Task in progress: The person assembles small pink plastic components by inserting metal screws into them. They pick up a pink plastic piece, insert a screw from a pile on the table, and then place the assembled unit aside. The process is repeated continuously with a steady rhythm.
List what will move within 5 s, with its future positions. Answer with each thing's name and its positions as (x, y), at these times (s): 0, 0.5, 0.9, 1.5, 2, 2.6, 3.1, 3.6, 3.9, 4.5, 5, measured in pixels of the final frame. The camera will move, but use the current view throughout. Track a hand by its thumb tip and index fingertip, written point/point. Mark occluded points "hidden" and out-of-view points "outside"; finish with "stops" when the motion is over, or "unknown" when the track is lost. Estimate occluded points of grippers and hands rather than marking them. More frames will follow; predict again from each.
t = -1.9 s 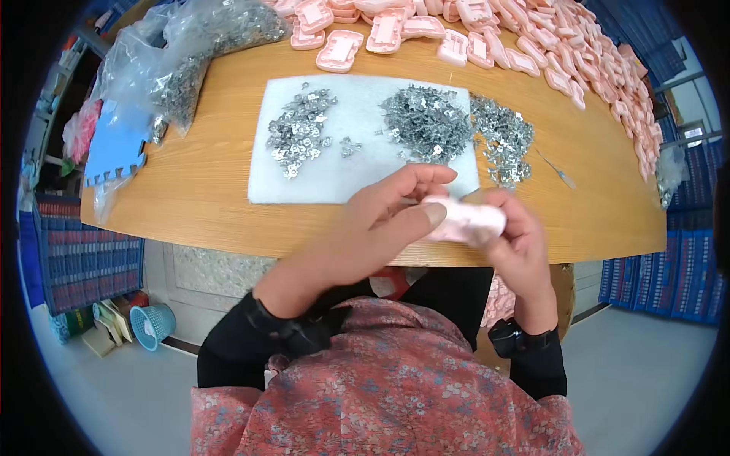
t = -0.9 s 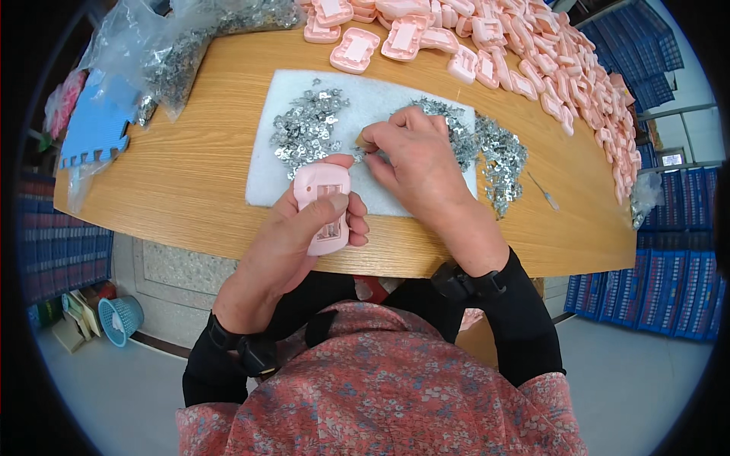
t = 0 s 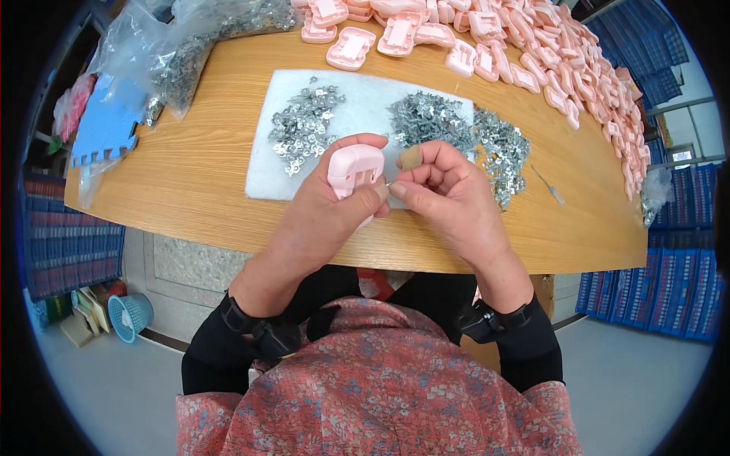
pink plastic battery housing: (357, 180) (367, 210) (371, 214) (373, 214) (376, 217) (395, 235) (368, 224) (364, 233) (366, 239) (316, 244) (292, 216)
left hand: (386, 189)/(382, 146) (343, 159)/(400, 179) (351, 165)/(403, 189) (355, 166)/(402, 191) (356, 167)/(400, 174) (393, 222)/(397, 188) (376, 199)/(403, 204) (368, 205)/(404, 216) (372, 219)/(404, 223) (308, 222)/(328, 191) (287, 193)/(319, 167)
right hand: (398, 186)/(400, 167) (394, 184)/(398, 168) (394, 189)/(398, 173) (403, 197)/(406, 183) (416, 208)/(414, 189) (416, 204)/(411, 187) (419, 207)/(414, 185) (402, 215)/(403, 207) (403, 225)/(400, 209) (373, 161)/(374, 148) (373, 144)/(371, 138)

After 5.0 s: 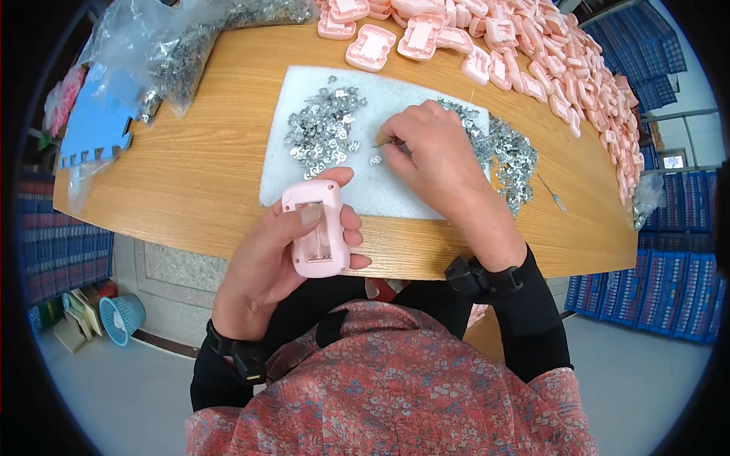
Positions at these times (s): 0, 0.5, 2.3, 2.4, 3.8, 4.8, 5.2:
pink plastic battery housing: (316, 228) (325, 222) (406, 240) (405, 241) (408, 247) (425, 258) (409, 245)
small metal spring contact: hidden (405, 140) (426, 214) (426, 214) (430, 229) hidden hidden
left hand: (314, 205)/(341, 175) (333, 200)/(355, 172) (399, 182)/(431, 218) (401, 183)/(431, 220) (408, 197)/(427, 195) (424, 238)/(432, 213) (418, 221)/(440, 214)
right hand: (394, 151)/(392, 145) (418, 147)/(417, 136) (438, 221)/(442, 206) (437, 221)/(442, 207) (446, 230)/(449, 217) (445, 231)/(444, 219) (454, 231)/(448, 209)

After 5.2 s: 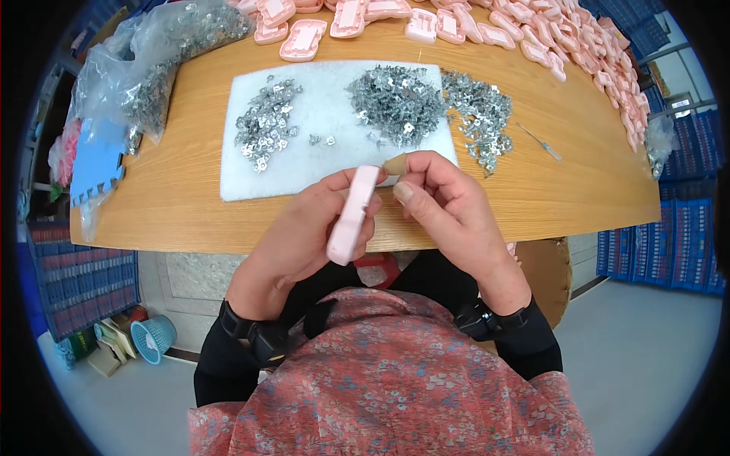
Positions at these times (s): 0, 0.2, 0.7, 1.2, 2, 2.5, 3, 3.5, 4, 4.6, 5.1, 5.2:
pink plastic battery housing: (354, 214) (341, 213) (350, 225) (459, 251) hidden hidden hidden hidden hidden hidden hidden hidden
pink plastic battery housing: (349, 17) (349, 17) (349, 17) (349, 17) (339, 44) (331, 68) (363, 201) (416, 191) (438, 201) (429, 185) (409, 209) (408, 211)
double metal battery contact: hidden hidden hidden hidden hidden hidden (503, 153) (502, 164) (481, 194) (461, 205) (447, 193) (438, 191)
left hand: (354, 188)/(386, 178) (341, 180)/(381, 181) (345, 184)/(386, 195) (455, 232)/(463, 214) (362, 18)/outside (342, 39)/(356, 42) (388, 183)/(395, 159) (455, 185)/(451, 165) (473, 190)/(472, 178) (463, 209)/(462, 176) (398, 152)/(448, 176) (398, 155)/(446, 179)
right hand: (396, 191)/(391, 170) (386, 200)/(381, 172) (395, 190)/(390, 183) (485, 226)/(473, 218) (544, 245)/(546, 241) (518, 174)/(522, 166) (507, 162)/(511, 153) (505, 172)/(511, 167) (487, 201)/(496, 187) (473, 211)/(477, 193) (462, 200)/(471, 177) (453, 200)/(463, 177)

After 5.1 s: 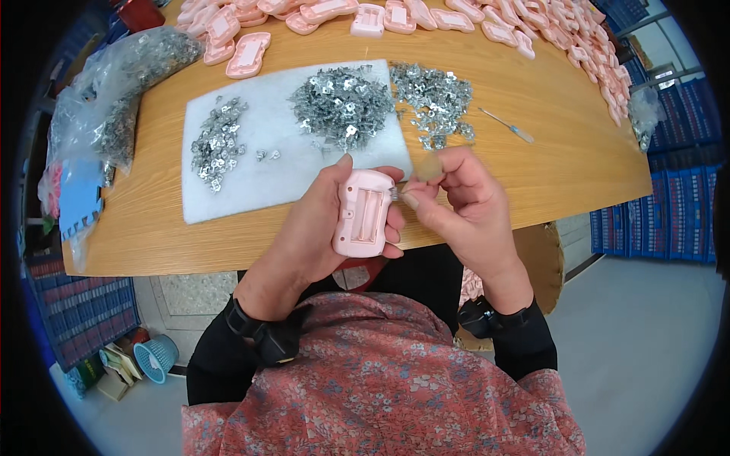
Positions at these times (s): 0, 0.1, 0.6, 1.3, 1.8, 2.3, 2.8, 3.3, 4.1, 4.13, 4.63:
pink plastic battery housing: (364, 213) (362, 216) (346, 154) (362, 232) (359, 223) (362, 218) (362, 222) (364, 227) (340, 217) (337, 217) (336, 221)
double metal battery contact: (395, 195) (385, 194) (378, 205) (404, 192) (374, 198) (366, 195) (371, 199) (375, 206) hidden hidden hidden
left hand: (343, 157)/(400, 175) (343, 160)/(399, 178) (294, 125)/(346, 96) (352, 197)/(379, 185) (343, 182)/(378, 176) (348, 185)/(374, 178) (349, 189)/(377, 178) (356, 190)/(384, 186) (345, 194)/(377, 191) (343, 193)/(377, 192) (337, 196)/(374, 199)
right hand: (412, 200)/(418, 175) (402, 201)/(409, 176) (389, 206)/(388, 181) (412, 201)/(418, 178) (388, 205)/(402, 189) (385, 200)/(387, 190) (384, 203)/(390, 189) (383, 203)/(388, 194) (390, 202)/(388, 184) (386, 203)/(385, 184) (371, 212)/(375, 192)

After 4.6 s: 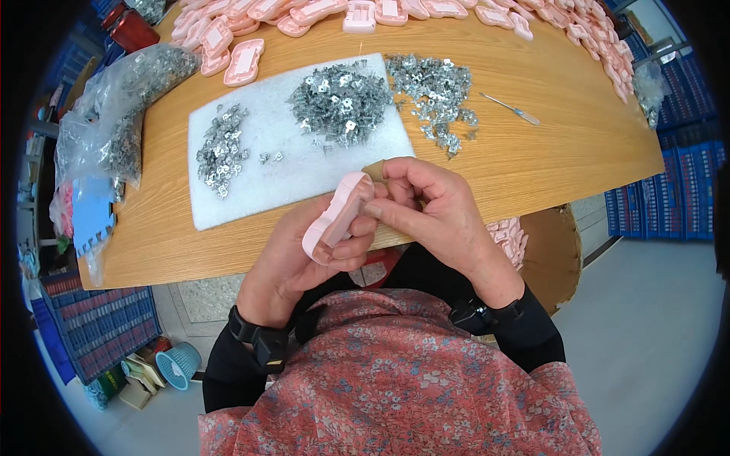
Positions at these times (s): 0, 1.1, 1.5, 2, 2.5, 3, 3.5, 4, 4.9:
pink plastic battery housing: (339, 218) (333, 210) (348, 189) (312, 250) (259, 252) (259, 248) (250, 229) (240, 230) (232, 239)
tangled metal battery contacts: hidden hidden hidden hidden hidden (250, 153) (255, 161) (272, 159) hidden
left hand: (340, 192)/(377, 193) (335, 184)/(374, 180) (330, 167)/(357, 152) (300, 195)/(349, 189) (249, 225)/(291, 210) (259, 225)/(287, 206) (222, 192)/(265, 180) (206, 197)/(249, 180) (193, 213)/(232, 187)
right hand: (374, 206)/(378, 186) (372, 227)/(367, 206) (363, 235)/(363, 197) (332, 203)/(330, 178) (276, 150)/(269, 143) (254, 147)/(247, 138) (257, 154)/(259, 139) (296, 141)/(283, 133) (306, 186)/(274, 157)

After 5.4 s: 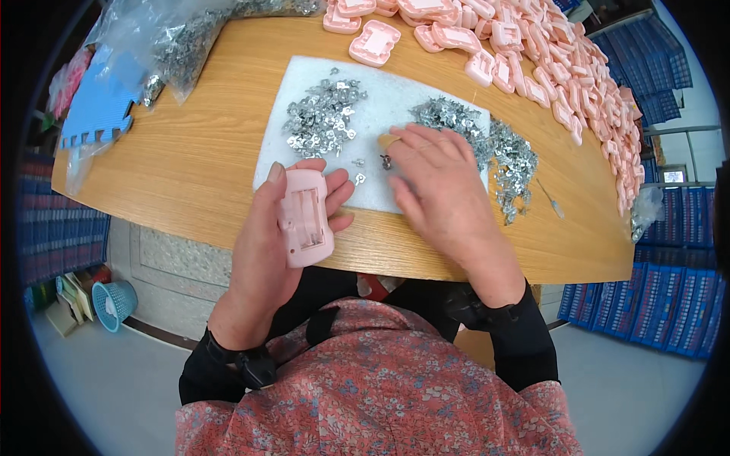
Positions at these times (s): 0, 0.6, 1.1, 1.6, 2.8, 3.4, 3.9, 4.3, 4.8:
pink plastic battery housing: (305, 218) (275, 210) (281, 211) (314, 202) (364, 235) (375, 233) (390, 243) (399, 245) (366, 234)
small metal battery contact: hidden hidden (350, 153) (361, 172) (383, 213) (394, 212) (404, 221) hidden hidden
left hand: (271, 165)/(323, 162) (234, 165)/(288, 153) (243, 166)/(296, 154) (334, 182)/(338, 147) (342, 174)/(400, 193) (359, 173)/(407, 196) (382, 191)/(410, 201) (398, 232)/(409, 204) (372, 201)/(409, 208)
right hand: (396, 180)/(390, 150) (358, 157)/(348, 148) (367, 157)/(370, 151) (369, 173)/(365, 170) (401, 220)/(405, 209) (407, 223)/(413, 212) (419, 211)/(411, 197) (422, 214)/(421, 201) (415, 226)/(417, 200)

